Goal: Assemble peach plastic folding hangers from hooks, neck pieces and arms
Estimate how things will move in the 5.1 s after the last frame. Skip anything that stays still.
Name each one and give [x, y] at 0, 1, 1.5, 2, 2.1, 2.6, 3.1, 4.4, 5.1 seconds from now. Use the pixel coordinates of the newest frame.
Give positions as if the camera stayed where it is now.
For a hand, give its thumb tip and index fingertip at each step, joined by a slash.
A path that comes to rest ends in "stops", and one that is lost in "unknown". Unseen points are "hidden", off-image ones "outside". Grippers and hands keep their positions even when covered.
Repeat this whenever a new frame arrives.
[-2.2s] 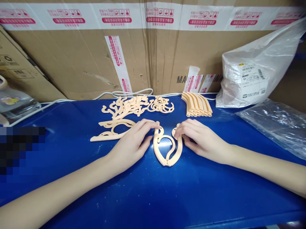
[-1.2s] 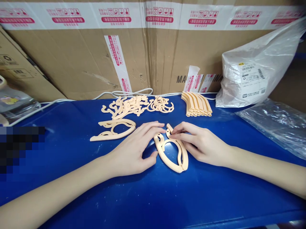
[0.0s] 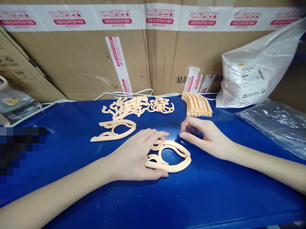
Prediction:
folded peach plastic hanger: [168, 156] [164, 141] [164, 136] [112, 120] [112, 121] [116, 127] stops
left hand: [166, 174]/[169, 137] [164, 158]/[165, 127] [160, 148]/[163, 122] [113, 131]/[115, 108] [112, 132]/[115, 111] [115, 137]/[118, 117] [116, 137]/[119, 117] [109, 137]/[110, 130] [102, 138]/[104, 119]
right hand: [181, 136]/[184, 135] [180, 141]/[184, 144] [183, 132]/[184, 142] [178, 141]/[171, 132] stops

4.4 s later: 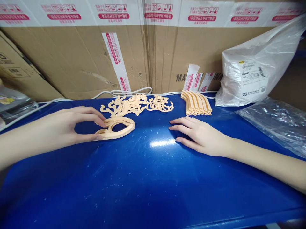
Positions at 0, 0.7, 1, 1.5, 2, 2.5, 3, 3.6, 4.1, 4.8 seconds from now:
left hand: [106, 136]/[108, 129] [100, 137]/[101, 118] [97, 136]/[97, 121] [96, 136]/[98, 120] [98, 135]/[98, 119] [99, 135]/[99, 119] [99, 136]/[99, 119] [99, 135]/[100, 118] [95, 135]/[98, 118] [96, 134]/[98, 118]

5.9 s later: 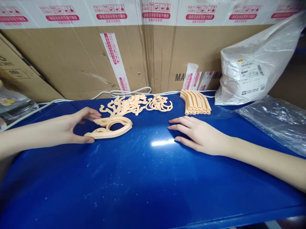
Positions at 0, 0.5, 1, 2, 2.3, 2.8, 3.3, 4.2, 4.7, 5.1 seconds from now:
left hand: [99, 135]/[99, 118] [98, 134]/[98, 116] [121, 131]/[117, 103] [164, 140]/[164, 126] stops

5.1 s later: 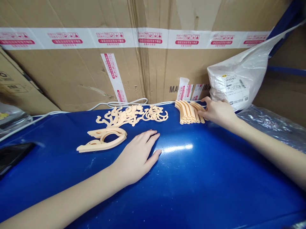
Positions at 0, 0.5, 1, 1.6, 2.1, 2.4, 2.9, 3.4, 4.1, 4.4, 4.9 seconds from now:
pair of curved peach hanger arms: [198, 107] [176, 118] [165, 150] [163, 159] stops
left hand: [160, 150]/[160, 136] [160, 147]/[153, 119] [155, 154]/[152, 150] [149, 167]/[145, 163] [150, 168]/[143, 165] [152, 168]/[147, 159] [143, 152]/[156, 144] [136, 154]/[155, 145] [136, 154]/[154, 145] [140, 152]/[154, 145] [141, 152]/[155, 145]
right hand: [198, 110]/[203, 102] [185, 126]/[180, 115] [174, 154]/[166, 145] [175, 162]/[170, 158] [177, 164]/[172, 159] [176, 163]/[172, 158] [175, 161]/[172, 157] [174, 137]/[171, 131] [150, 112]/[151, 112] [145, 112]/[150, 108] [147, 104]/[149, 105]

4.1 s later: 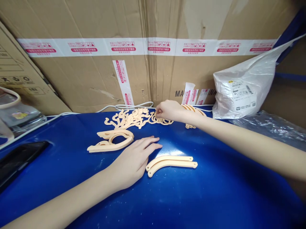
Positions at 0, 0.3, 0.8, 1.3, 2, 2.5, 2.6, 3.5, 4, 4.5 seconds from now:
peach plastic hanger hook: hidden hidden [153, 106] [157, 131] [154, 143] stops
left hand: [145, 156]/[162, 148] [149, 154]/[162, 148] [150, 154]/[163, 148] [153, 151]/[155, 136] [149, 150]/[158, 143] [151, 150]/[156, 144] stops
right hand: [158, 115]/[158, 115] [153, 116]/[157, 111] [155, 108]/[156, 109] [162, 136]/[163, 137] [157, 147]/[160, 147] [157, 151]/[156, 149] [158, 150]/[156, 149] [157, 148]/[158, 147] stops

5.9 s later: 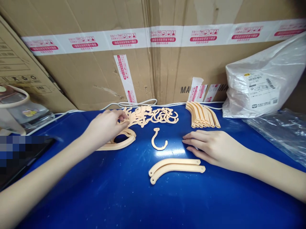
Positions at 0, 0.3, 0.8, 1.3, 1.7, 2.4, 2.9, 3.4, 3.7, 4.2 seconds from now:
peach hanger neck pieces: hidden hidden hidden [132, 120] [163, 125] [175, 148] [183, 139] stops
left hand: [130, 122]/[126, 122] [130, 124]/[124, 123] [130, 125]/[125, 125] [128, 121]/[126, 123] [156, 133]/[150, 138] [168, 152]/[164, 153] [159, 143]/[161, 144] [165, 151]/[172, 142] stops
right hand: [191, 148]/[184, 144] [191, 148]/[183, 144] [191, 148]/[183, 144] [191, 149]/[183, 145] [193, 146]/[185, 142] [189, 148]/[185, 142] [193, 139]/[190, 136] [193, 138]/[192, 134] [194, 136]/[192, 133] [194, 135]/[190, 133]

